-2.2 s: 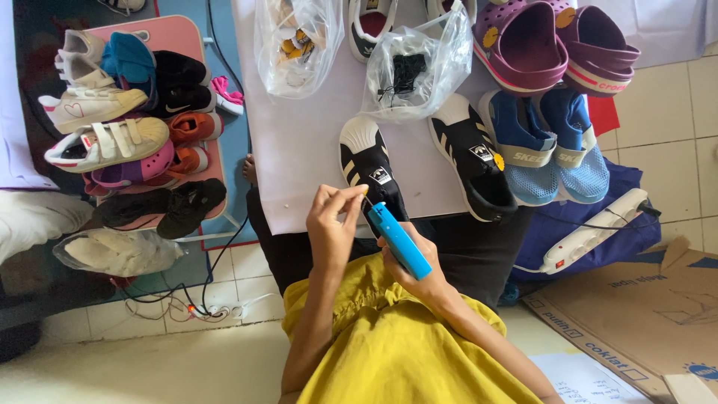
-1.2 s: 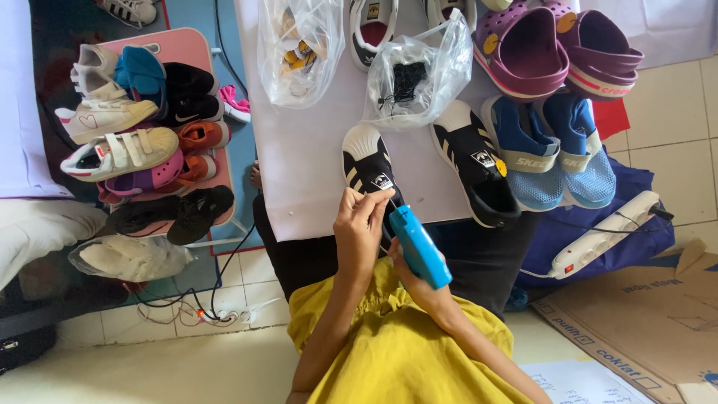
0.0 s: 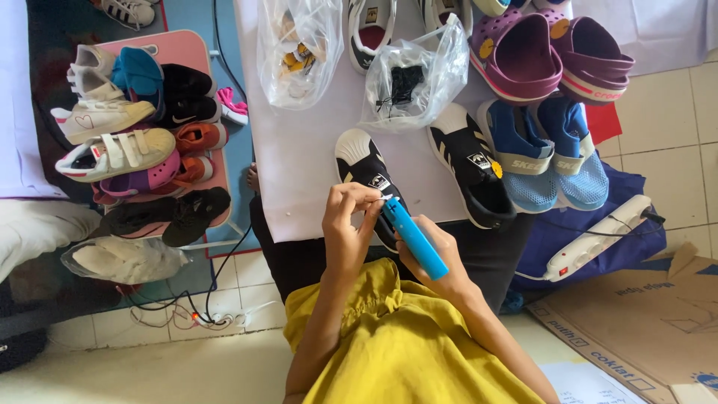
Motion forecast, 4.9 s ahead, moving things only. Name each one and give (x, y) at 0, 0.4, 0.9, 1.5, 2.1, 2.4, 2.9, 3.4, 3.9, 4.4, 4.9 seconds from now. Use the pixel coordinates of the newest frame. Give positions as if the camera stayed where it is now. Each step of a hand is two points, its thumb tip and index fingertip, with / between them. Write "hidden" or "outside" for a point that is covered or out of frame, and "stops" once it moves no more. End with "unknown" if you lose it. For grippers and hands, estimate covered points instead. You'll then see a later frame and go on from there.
blue tagging gun: (414, 238) (405, 240) (389, 238) (387, 241) (412, 242) (519, 184) (535, 140) (519, 142) stops
small round yellow tag: hidden hidden (366, 200) (364, 202) (315, 200) (304, 203) (325, 197) (329, 198) (343, 203) (346, 197) (375, 215)
left hand: (382, 198)/(377, 193) (374, 201)/(372, 201) (360, 200)/(358, 203) (359, 202)/(356, 210) (309, 196)/(308, 200) (299, 198)/(299, 201) (322, 199)/(317, 196) (326, 196)/(323, 198) (339, 201)/(336, 203) (341, 195)/(338, 199) (372, 214)/(368, 214)
right hand: (396, 244)/(398, 232) (391, 251)/(392, 227) (381, 258)/(385, 219) (377, 260)/(383, 220) (402, 256)/(405, 227) (494, 191)/(516, 170) (523, 168)/(557, 136) (520, 166)/(543, 139) (460, 194)/(455, 183) (379, 225)/(372, 229) (381, 216)/(379, 209)

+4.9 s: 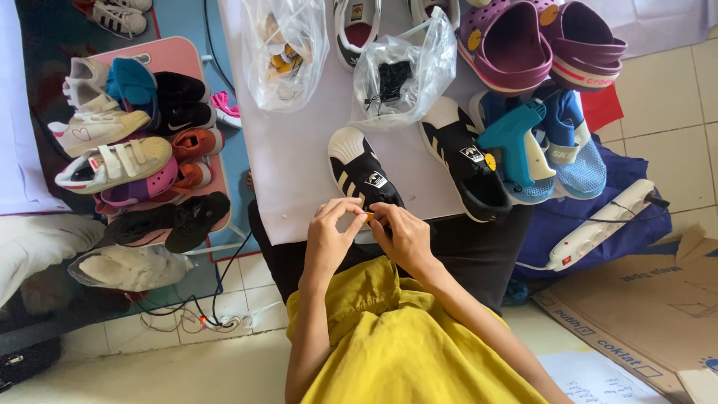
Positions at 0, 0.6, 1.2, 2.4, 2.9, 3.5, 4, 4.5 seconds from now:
left hand: (365, 216)/(362, 217) (372, 220)/(368, 220) (364, 219)/(365, 218) (356, 201)/(365, 201) (373, 102)/(366, 97) (379, 61)/(375, 63) (400, 34)/(394, 37) (397, 64)/(391, 66)
right hand: (375, 218)/(372, 210) (377, 225)/(380, 225) (378, 217)/(379, 221) (379, 217)/(381, 219) (383, 212)/(385, 215) (375, 217)/(373, 218) stops

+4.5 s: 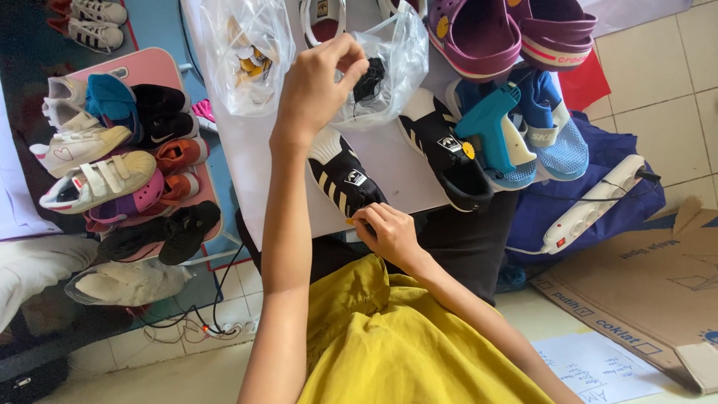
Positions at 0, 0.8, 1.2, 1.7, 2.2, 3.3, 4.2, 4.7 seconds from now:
clear plastic bag of black strings: (379, 76) (382, 74) (384, 70) (377, 74) (369, 78) (367, 97) (335, 96) (353, 95)
left hand: (362, 63)/(356, 65) (364, 69)/(361, 74) (371, 71)/(360, 75) (364, 49)/(362, 47) (360, 34)/(361, 26) (348, 107)/(347, 103) (325, 136)/(323, 135) (320, 106)/(324, 108)

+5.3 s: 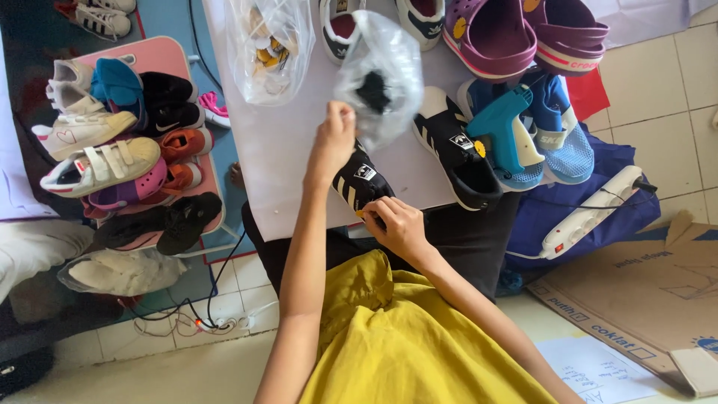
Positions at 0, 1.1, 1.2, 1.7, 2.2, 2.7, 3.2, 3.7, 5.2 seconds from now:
small round yellow tag: (360, 213) (359, 210) (358, 211) (375, 195) (378, 195) (367, 196) (357, 192) hidden (355, 206)
clear plastic bag of black strings: (379, 83) (399, 50) stops
thin black string: hidden (325, 167) (323, 172) (360, 193) (362, 197) (364, 201) (377, 196) (370, 199) (364, 206)
left hand: (348, 114)/(348, 117) (331, 167)/(332, 169) (331, 173)/(332, 174) (370, 200)/(364, 198) (364, 219)/(361, 231) (364, 198)/(360, 198) (354, 195)/(348, 196) (366, 205)/(368, 192) (359, 209)/(358, 201)
right hand: (367, 207)/(368, 212) (364, 208)/(365, 209) (363, 208)/(363, 208) (381, 191)/(375, 192) (383, 192)/(379, 191) (374, 198)/(369, 192) (383, 202)/(384, 190) (374, 213)/(373, 192) (367, 208)/(368, 200)

